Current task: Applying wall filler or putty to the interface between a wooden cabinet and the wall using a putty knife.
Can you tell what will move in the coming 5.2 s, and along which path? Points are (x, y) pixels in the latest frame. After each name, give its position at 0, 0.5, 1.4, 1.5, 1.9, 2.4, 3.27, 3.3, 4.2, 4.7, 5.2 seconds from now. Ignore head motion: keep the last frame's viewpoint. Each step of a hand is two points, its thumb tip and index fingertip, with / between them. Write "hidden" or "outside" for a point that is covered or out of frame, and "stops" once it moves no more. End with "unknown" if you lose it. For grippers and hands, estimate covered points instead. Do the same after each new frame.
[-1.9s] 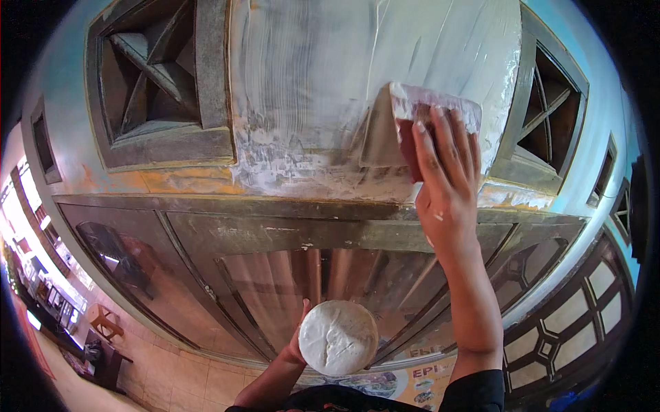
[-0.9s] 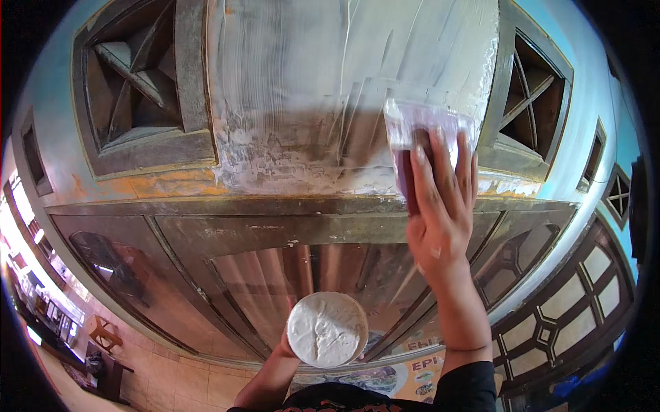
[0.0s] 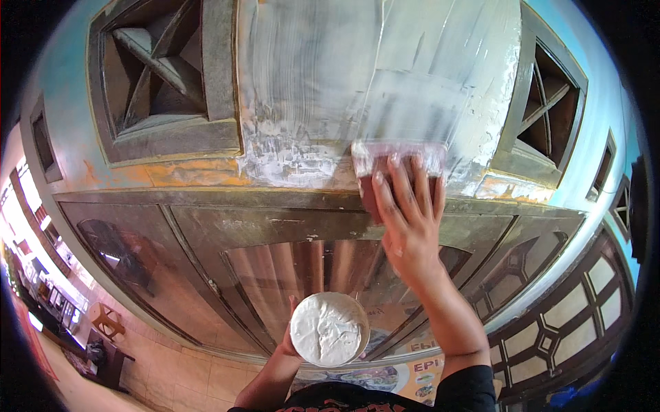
red plastic putty scraper: (399, 178) (408, 152) (451, 187) (470, 148) (428, 211) (428, 211) (434, 128) (433, 139) (411, 193) (389, 212) (387, 158)
round tub of white putty: (330, 330) (337, 332) (337, 333) (343, 332) (337, 325) (333, 316) (331, 320) (331, 320) (314, 323) stops
left hand: (288, 297)/(339, 299) (294, 299)/(338, 300) (297, 299)/(347, 301) (301, 296)/(350, 300) (296, 288)/(345, 292) (286, 282)/(342, 282) (280, 286)/(333, 285) (280, 287)/(332, 286) (272, 289)/(318, 289) (279, 290)/(325, 291) (279, 294)/(322, 296)
right hand: (398, 214)/(379, 175) (405, 192)/(386, 148) (442, 222)/(441, 180) (459, 190)/(458, 144) (426, 235)/(418, 203) (425, 236)/(415, 203) (433, 173)/(419, 128) (429, 179)/(414, 138) (419, 223)/(411, 184) (395, 237)/(387, 202) (381, 198)/(368, 156)

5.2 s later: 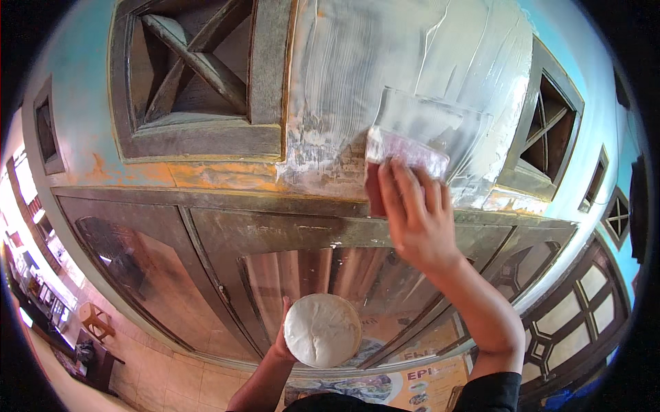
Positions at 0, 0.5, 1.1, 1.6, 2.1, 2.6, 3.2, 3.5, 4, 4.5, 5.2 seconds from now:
red plastic putty scraper: (403, 170) (415, 125) (371, 131) (357, 114) (347, 129) (381, 162) (433, 165) (420, 199) (447, 146) (463, 140) (445, 192)
round tub of white putty: (323, 331) (321, 335) (317, 334) (317, 336) (310, 323) (306, 305) (306, 292) (316, 292) (318, 292) (314, 294) (325, 295)
left hand: (283, 300)/(326, 302) (279, 303)/(321, 304) (271, 305)/(313, 303) (275, 307)/(315, 307) (257, 295)/(317, 290) (237, 280)/(297, 265) (237, 272)/(292, 250) (249, 271)/(310, 250) (254, 269)/(315, 249) (250, 271)/(311, 252) (266, 268)/(326, 253)
right hand: (395, 207)/(387, 167) (407, 166)/(389, 124) (369, 178)/(341, 135) (355, 160)/(326, 117) (356, 172)/(318, 130) (391, 199)/(358, 165) (435, 200)/(413, 167) (423, 225)/(402, 199) (436, 184)/(421, 147) (454, 179)/(442, 142) (440, 223)/(427, 197)

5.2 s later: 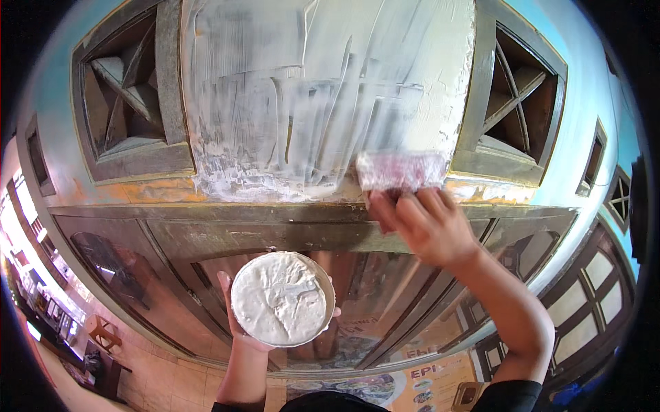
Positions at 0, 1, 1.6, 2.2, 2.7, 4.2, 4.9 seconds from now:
red plastic putty scraper: (400, 185) (425, 94) (421, 128) (405, 128) (378, 146) (368, 129) (365, 149)
round tub of white putty: (283, 299) (288, 298) (286, 301) (274, 304) (271, 306) (263, 308) (261, 301)
left hand: (223, 272)/(284, 256) (224, 279)/(274, 257) (221, 279)/(285, 254) (213, 287)/(267, 263) (211, 289)/(267, 270) (209, 292)/(260, 275) (208, 286)/(252, 265)
right hand: (400, 220)/(376, 192) (428, 139)/(404, 96) (414, 181)/(390, 141) (402, 180)/(375, 134) (375, 193)/(345, 155) (365, 173)/(331, 130) (358, 197)/(328, 150)

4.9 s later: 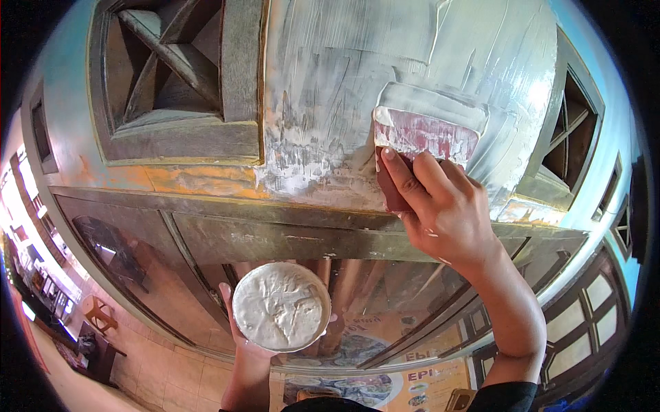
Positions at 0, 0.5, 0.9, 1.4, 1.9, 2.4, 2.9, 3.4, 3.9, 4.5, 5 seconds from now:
red plastic putty scraper: (423, 156) (406, 187) (391, 212) (417, 301) (406, 349) (410, 348) (405, 351) (406, 353) (408, 354) (441, 317) (463, 309)
round tub of white putty: (282, 307) (282, 310) (287, 319) (325, 336) (360, 342) (380, 348) (386, 349) (385, 354) (382, 354) (385, 348) (369, 344)
left hand: (222, 288)/(274, 266) (221, 288)/(272, 269) (228, 295)/(282, 283) (261, 306)/(317, 299) (305, 304)/(364, 304) (335, 304)/(390, 311) (340, 308)/(393, 315) (347, 310)/(395, 321) (339, 310)/(390, 320) (343, 302)/(389, 309) (319, 303)/(373, 306)
right hand: (406, 206)/(385, 151) (394, 224)/(368, 187) (379, 249)/(356, 213) (440, 317)/(420, 307) (416, 363)/(411, 350) (429, 372)/(410, 363) (429, 370)/(409, 364) (428, 371)/(404, 368) (431, 375)/(409, 368) (455, 326)/(450, 318) (479, 328)/(480, 309)

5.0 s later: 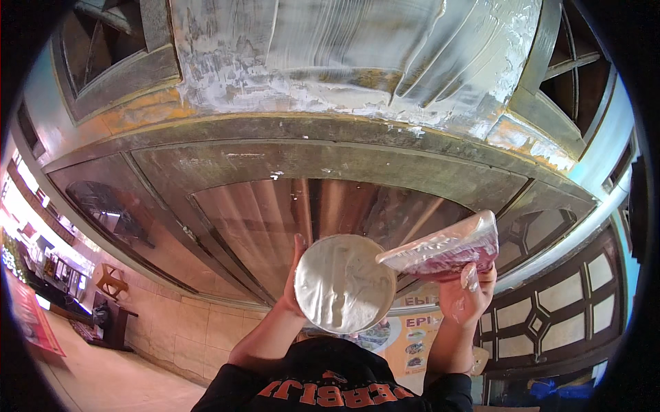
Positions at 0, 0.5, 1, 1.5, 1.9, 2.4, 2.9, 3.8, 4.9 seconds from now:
red plastic putty scraper: (449, 252) (406, 266) (489, 220) (472, 73) (461, 57) (456, 83) (434, 98) (449, 25) (410, 88)
round tub of white putty: (344, 284) (342, 280) (335, 281) (328, 282) (324, 281) (323, 280) (326, 278) stops
left hand: (292, 236)/(349, 240) (287, 231)/(334, 231) unknown
right hand: (466, 279)/(469, 255) (424, 278)/(421, 269) (478, 262)/(493, 223) (460, 118)/(451, 74) (449, 99)/(427, 56) (439, 122)/(419, 81) (424, 145)/(393, 100) (446, 85)/(421, 25) (400, 132)/(381, 84)

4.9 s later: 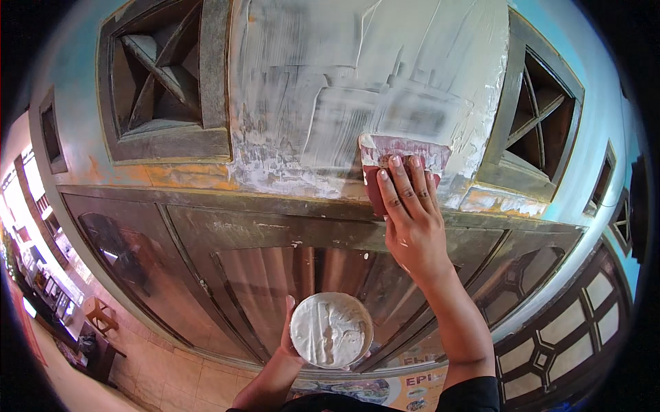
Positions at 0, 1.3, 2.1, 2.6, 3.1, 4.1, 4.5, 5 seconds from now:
red plastic putty scraper: (402, 173) (422, 169) (425, 160) (378, 193) (414, 179) (373, 139) (341, 150) (365, 138)
round tub of white putty: (332, 331) (329, 330) (334, 332) (330, 331) (327, 335) (320, 337) (329, 334) (337, 331)
left hand: (286, 297)/(336, 300) (283, 298)/(330, 300) (290, 297)/(338, 300) (287, 296)/(340, 304) (283, 301)/(330, 305) (274, 304)/(323, 306) (285, 302)/(333, 305) (296, 299)/(346, 306)
right hand: (395, 208)/(380, 172) (425, 209)/(416, 169) (421, 201)/(410, 161) (367, 232)/(357, 193) (393, 209)/(404, 168) (391, 177)/(367, 145) (378, 179)/(344, 168) (401, 166)/(366, 151)

